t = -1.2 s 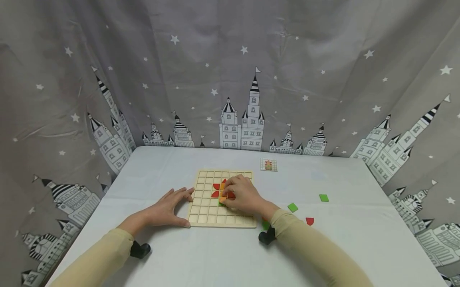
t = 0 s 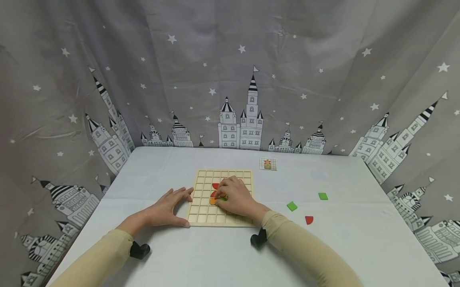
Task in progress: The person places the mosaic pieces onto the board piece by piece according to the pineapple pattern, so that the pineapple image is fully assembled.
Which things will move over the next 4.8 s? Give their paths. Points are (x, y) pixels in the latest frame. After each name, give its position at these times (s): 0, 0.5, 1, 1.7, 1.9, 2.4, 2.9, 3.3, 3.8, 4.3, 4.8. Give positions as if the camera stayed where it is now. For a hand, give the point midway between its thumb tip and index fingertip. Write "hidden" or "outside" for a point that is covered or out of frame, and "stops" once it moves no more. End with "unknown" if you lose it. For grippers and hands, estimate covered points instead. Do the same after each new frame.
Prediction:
orange round mosaic piece: (266, 216) (266, 216) (266, 216) (267, 216) (269, 214) (270, 212) (270, 213) (270, 213) (267, 210) (233, 209) (222, 210)
right hand: (208, 199) (244, 180) (271, 197) (258, 216) (260, 213) (262, 211) (262, 211) (261, 212) (258, 210) (225, 208) (214, 209)

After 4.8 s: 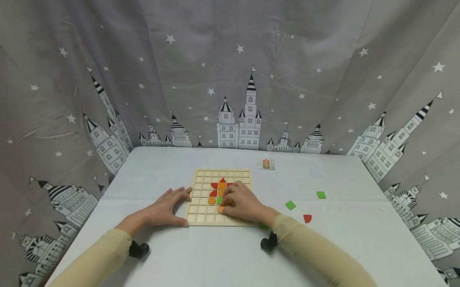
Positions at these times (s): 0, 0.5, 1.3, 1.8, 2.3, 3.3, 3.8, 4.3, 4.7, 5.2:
green square mosaic piece: (321, 195) (321, 195) (321, 195) (321, 195) (321, 195) (321, 196) (313, 193) (267, 200) (243, 208) (231, 210)
right hand: (213, 209) (214, 209) (254, 188) (289, 188) (312, 193) (314, 195) (307, 193) (261, 200) (237, 207) (225, 210)

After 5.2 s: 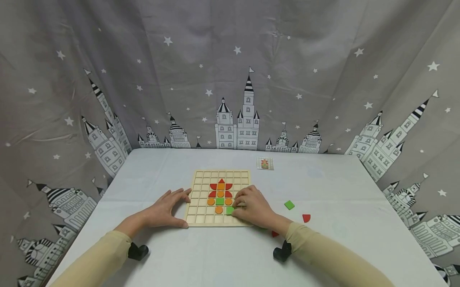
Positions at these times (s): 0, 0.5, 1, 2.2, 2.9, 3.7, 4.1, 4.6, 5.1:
green square mosaic piece: (289, 205) (289, 205) (289, 205) (289, 205) (289, 206) (287, 206) (264, 200) (223, 202) (211, 208)
right hand: (224, 210) (222, 210) (226, 206) (283, 202) (283, 205) (280, 205) (258, 200) (219, 202) (206, 208)

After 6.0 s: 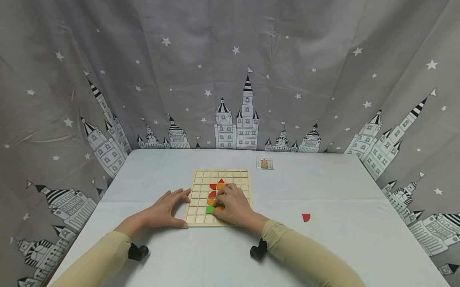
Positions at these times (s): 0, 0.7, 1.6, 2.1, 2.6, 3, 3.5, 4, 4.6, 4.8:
red quarter-circle mosaic piece: (306, 217) (306, 217) (306, 217) (306, 217) (304, 216) (305, 216) (288, 211) (244, 212) (229, 217) (228, 216)
right hand: (205, 209) (217, 200) (275, 198) (296, 218) (294, 217) (293, 217) (277, 212) (233, 214) (217, 218) (217, 217)

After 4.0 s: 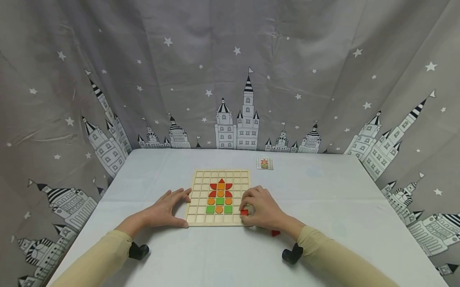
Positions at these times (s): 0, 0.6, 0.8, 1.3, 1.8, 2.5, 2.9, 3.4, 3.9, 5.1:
red quarter-circle mosaic piece: (244, 212) (229, 216) stops
green square mosaic piece: (263, 224) (263, 224) (263, 224) (263, 224) (263, 224) (263, 224) (263, 224) (263, 223) (263, 224) (244, 210)
right hand: (233, 213) (218, 217) (217, 217) (218, 216) (219, 216) (241, 199) (256, 217) (257, 223) (258, 223) (240, 210)

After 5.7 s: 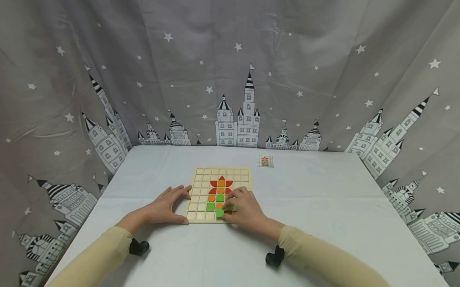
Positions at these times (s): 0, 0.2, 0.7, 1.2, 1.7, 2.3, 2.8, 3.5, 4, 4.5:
red quarter-circle mosaic piece: (275, 229) (275, 229) (275, 229) (275, 229) (275, 229) (276, 228) (275, 225) (275, 222) (275, 222) (271, 218)
right hand: (215, 213) (214, 214) (214, 214) (214, 214) (224, 206) (267, 224) (266, 224) (267, 223) (268, 223) (265, 219)

